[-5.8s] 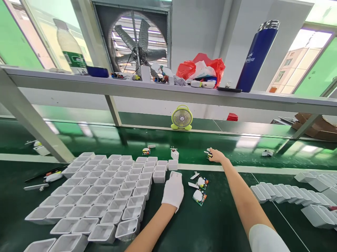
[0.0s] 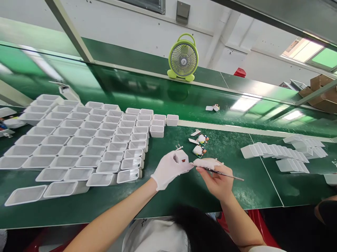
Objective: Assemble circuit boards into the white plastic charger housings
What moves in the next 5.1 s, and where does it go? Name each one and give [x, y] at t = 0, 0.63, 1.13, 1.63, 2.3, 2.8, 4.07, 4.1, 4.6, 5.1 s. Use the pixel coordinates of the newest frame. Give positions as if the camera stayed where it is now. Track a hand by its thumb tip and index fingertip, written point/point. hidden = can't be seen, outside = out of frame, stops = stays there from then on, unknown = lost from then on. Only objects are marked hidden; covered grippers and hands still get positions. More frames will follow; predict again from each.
white plastic charger housing: [181, 158] [174, 158] [167, 157] [169, 160] [180, 133] hidden [191, 114] stops
white plastic charger housing: [157, 131] [157, 131] [157, 131] [157, 131] [156, 130] [165, 136] [167, 143] [166, 143] [179, 150] [186, 171]
circuit board with plug cover: [215, 108] [215, 108] [215, 108] [215, 108] [215, 108] [215, 108] [190, 144] [191, 142] [189, 143] [196, 158]
black metal tweezers: [221, 173] [211, 175] [210, 173] [200, 171] hidden hidden hidden hidden hidden hidden
left hand: [193, 164]/[184, 163] [192, 165]/[185, 161] [190, 161]/[185, 164] [191, 164]/[184, 164] [183, 147]/[169, 129] [177, 145]/[176, 142] [175, 142]/[163, 134] [175, 142]/[162, 134] [183, 156]/[174, 140] [194, 178]/[191, 156]
right hand: [197, 166]/[197, 165] [193, 164]/[190, 168] [190, 163]/[186, 164] [190, 163]/[185, 167] [196, 130]/[200, 129] unknown

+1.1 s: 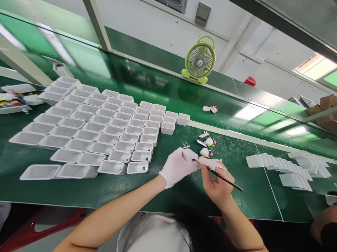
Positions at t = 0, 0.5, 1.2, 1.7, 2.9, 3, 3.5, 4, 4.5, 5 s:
white plastic charger housing: [189, 156] [190, 159] [212, 135] hidden [224, 119] stops
white plastic charger housing: [168, 128] [168, 128] [168, 128] [175, 135] [176, 141] [176, 142] [189, 151] [199, 173] [199, 177] [197, 175]
circuit board with plug cover: [213, 109] [213, 109] [213, 109] [213, 109] [203, 145] [204, 143] [201, 143] [209, 157] [222, 179] [229, 179]
black metal tweezers: [222, 178] [214, 174] hidden hidden hidden hidden hidden hidden [258, 199] [269, 203]
left hand: [200, 163]/[194, 165] [200, 166]/[192, 165] [192, 148]/[181, 128] [186, 145]/[185, 142] [185, 142]/[174, 132] [185, 142]/[174, 132] [193, 157]/[186, 140] [203, 181]/[205, 158] [207, 188]/[212, 163] [202, 183]/[202, 160]
right hand: [202, 165]/[199, 166] [203, 165]/[198, 168] [208, 134]/[211, 133] unknown

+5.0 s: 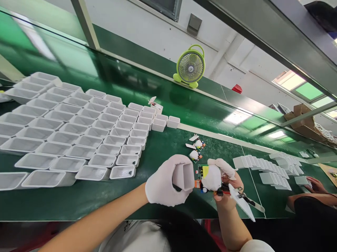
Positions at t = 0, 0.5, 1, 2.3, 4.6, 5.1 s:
white plastic charger housing: [184, 176] [175, 175] [173, 177] [189, 187] [183, 195] [185, 197]
circuit board with plug cover: [211, 178] [196, 178] [195, 179] [223, 191] hidden [194, 199]
black metal tweezers: [247, 200] [229, 206] [229, 208] [248, 201] hidden [228, 226]
left hand: [189, 185]/[189, 162] [193, 191]/[176, 163] [186, 187]/[181, 164] [193, 210]/[197, 185] [184, 210]/[197, 184] [182, 200]/[200, 188]
right hand: [213, 195]/[219, 160] [204, 196]/[212, 168] [203, 197]/[213, 167] [226, 204]/[218, 176] unknown

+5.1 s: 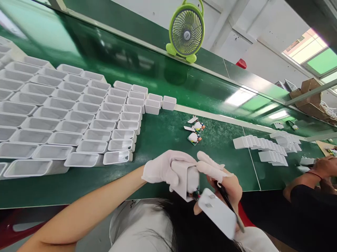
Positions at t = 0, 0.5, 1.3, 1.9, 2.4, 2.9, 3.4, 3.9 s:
white plastic charger housing: [184, 179] [189, 187] [179, 147] [178, 147] [178, 146] [177, 144] [175, 143] [173, 139]
black metal tweezers: [229, 203] [217, 186] [218, 165] [204, 166] [221, 166] [211, 165] [206, 158] [203, 165]
left hand: [180, 184]/[201, 169] [193, 172]/[189, 176] [189, 153]/[182, 151] [185, 156]/[182, 152] [190, 152]/[181, 148] [186, 152]/[182, 149] [187, 151]/[178, 148] [187, 147]/[174, 142]
right hand: [191, 196]/[195, 180] [188, 196]/[198, 176] [196, 156]/[193, 155] [190, 155]/[187, 157] [196, 156]/[194, 154] [191, 153]/[188, 155] [188, 150]/[185, 149] [186, 151]/[181, 151]

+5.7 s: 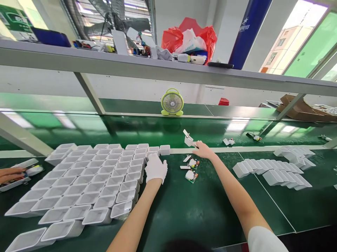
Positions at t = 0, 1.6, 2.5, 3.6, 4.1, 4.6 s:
white plastic charger housing: [189, 141] [77, 139] stops
white plastic charger housing: [152, 155] [171, 199] [166, 189] [165, 197] [157, 194] [156, 195]
circuit board with plug cover: [193, 163] [193, 200] [193, 193] [185, 198] hidden hidden
black metal tweezers: hidden [218, 211] [214, 208] [207, 213] hidden hidden
left hand: [163, 159]/[157, 155] [184, 221]/[183, 187] [179, 203]/[174, 182] [183, 217]/[185, 193] [184, 210]/[183, 199] [182, 214]/[183, 202]
right hand: [190, 149]/[191, 145] [191, 221]/[191, 186] [188, 211]/[194, 178] [184, 223]/[184, 181] unknown

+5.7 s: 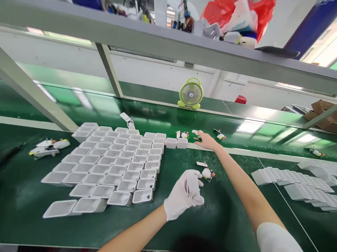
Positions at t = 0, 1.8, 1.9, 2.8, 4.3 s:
white plastic charger housing: [192, 188] [195, 188] [199, 197] [200, 205] [190, 179]
circuit board with plug cover: hidden [199, 188] [202, 197] [203, 201] hidden
black metal tweezers: hidden [228, 204] [229, 216] [227, 210] [225, 208]
left hand: [205, 199]/[199, 175] [205, 201]/[200, 178] [208, 211]/[206, 185] [204, 220]/[205, 183] [199, 188]/[194, 186]
right hand: [197, 141]/[197, 136] [210, 196]/[221, 198] [208, 209]/[218, 212] [206, 217]/[209, 184] [205, 195]/[200, 193]

